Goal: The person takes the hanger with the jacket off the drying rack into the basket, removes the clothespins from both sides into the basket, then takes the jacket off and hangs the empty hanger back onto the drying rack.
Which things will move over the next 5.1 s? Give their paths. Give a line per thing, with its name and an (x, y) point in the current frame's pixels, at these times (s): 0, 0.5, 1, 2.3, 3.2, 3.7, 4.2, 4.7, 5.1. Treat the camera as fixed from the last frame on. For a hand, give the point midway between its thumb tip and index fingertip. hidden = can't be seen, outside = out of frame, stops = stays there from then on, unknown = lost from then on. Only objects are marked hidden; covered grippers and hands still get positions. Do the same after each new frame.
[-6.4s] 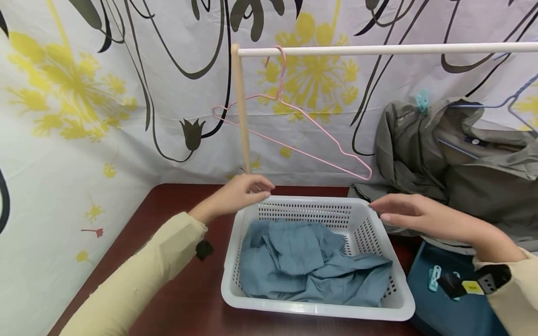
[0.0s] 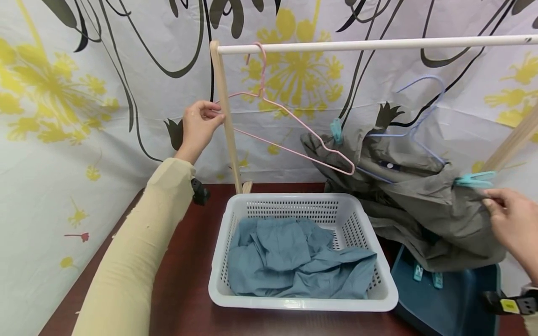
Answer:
grey jacket: (416, 194) (385, 207) (367, 208) (337, 211) (318, 210) (317, 207) (317, 212) stops
blue hanger: (412, 133) (369, 166) (358, 174) (321, 173) (295, 179) (298, 176) (293, 189) stops
turquoise clothespin: (475, 180) (428, 202) (414, 209) (378, 201) (349, 199) (349, 199) (344, 206) stops
turquoise clothespin: (337, 132) (304, 168) (291, 173) (261, 187) (240, 195) (245, 184) (243, 201) stops
left hand: (227, 112) (227, 112) (233, 130) (249, 193) (226, 208) (229, 195) (228, 214) stops
right hand: (489, 195) (445, 217) (425, 223) (393, 214) (364, 213) (365, 213) (362, 219) (362, 218) (356, 197)

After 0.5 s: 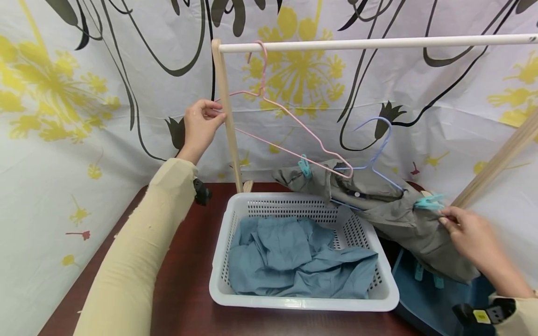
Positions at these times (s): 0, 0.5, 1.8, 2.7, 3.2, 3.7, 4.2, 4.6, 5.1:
grey jacket: (387, 207) (368, 208) (338, 210) (319, 209) (319, 207) (318, 211) stops
blue hanger: (371, 166) (359, 173) (323, 173) (296, 178) (300, 175) (294, 188) stops
turquoise clothespin: (430, 203) (415, 209) (380, 201) (350, 199) (351, 199) (346, 205) (343, 207) stops
turquoise clothespin: (305, 167) (293, 172) (262, 187) (241, 194) (246, 184) (244, 200) stops
left hand: (228, 111) (234, 129) (250, 192) (227, 207) (230, 194) (229, 213) stops
right hand: (446, 217) (427, 223) (394, 214) (365, 213) (366, 213) (363, 219) (363, 217) (357, 197) (350, 205)

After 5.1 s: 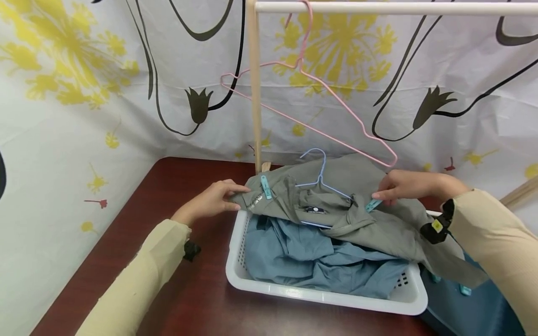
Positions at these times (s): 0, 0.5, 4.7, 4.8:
turquoise clothespin: (373, 203) (377, 201) (454, 284) (454, 284)
right hand: (384, 201) (389, 196) (468, 252) (470, 246)

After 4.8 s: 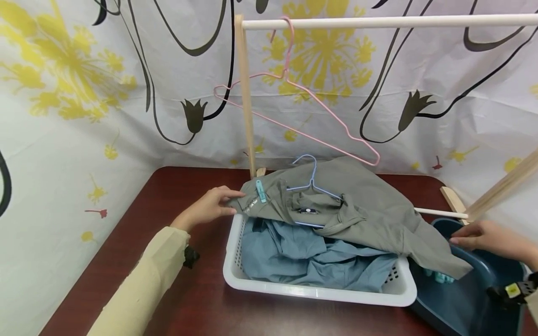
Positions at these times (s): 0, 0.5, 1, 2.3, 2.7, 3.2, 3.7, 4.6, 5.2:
grey jacket: (345, 207) (345, 207) (345, 207) (332, 215) (320, 213) (315, 212) (296, 207) stops
right hand: (455, 240) (451, 221) (405, 216) (303, 196) (281, 186) (269, 177) (261, 185) (262, 184) (266, 182)

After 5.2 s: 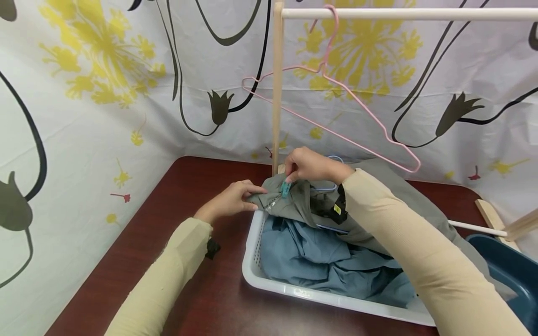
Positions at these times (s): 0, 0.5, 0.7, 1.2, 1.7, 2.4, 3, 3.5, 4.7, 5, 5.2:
grey jacket: (324, 211) (347, 219) (353, 215) (366, 214) (371, 215) stops
turquoise clothespin: (286, 188) (299, 172) (310, 166) (337, 171) (372, 191) (417, 205) (480, 228) (503, 250) (509, 298) (511, 313) (511, 313)
right hand: (292, 180) (307, 167) (320, 163) (346, 166) (381, 185) (429, 201) (495, 221) (517, 244) unknown

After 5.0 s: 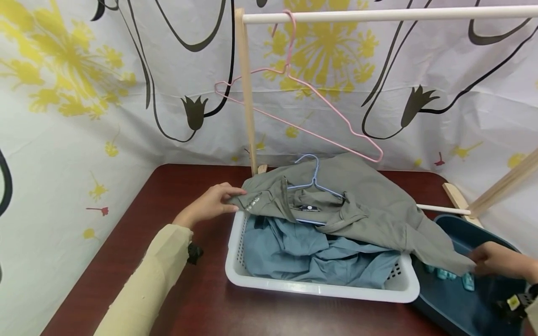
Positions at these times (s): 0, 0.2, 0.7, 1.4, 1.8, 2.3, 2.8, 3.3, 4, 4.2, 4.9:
grey jacket: (346, 204) (345, 205) (346, 205) (345, 205) (343, 206) (342, 205) (339, 205) (335, 213) (348, 205) (357, 196) (374, 172)
blue hanger: (314, 183) (314, 183) (314, 183) (314, 183) (314, 183) (316, 178) (312, 174) (305, 184) (323, 160) (330, 151) (374, 106)
left hand: (248, 201) (248, 201) (248, 202) (247, 201) (247, 201) (247, 201) (249, 191) (239, 206) (246, 185) (250, 177) (260, 129)

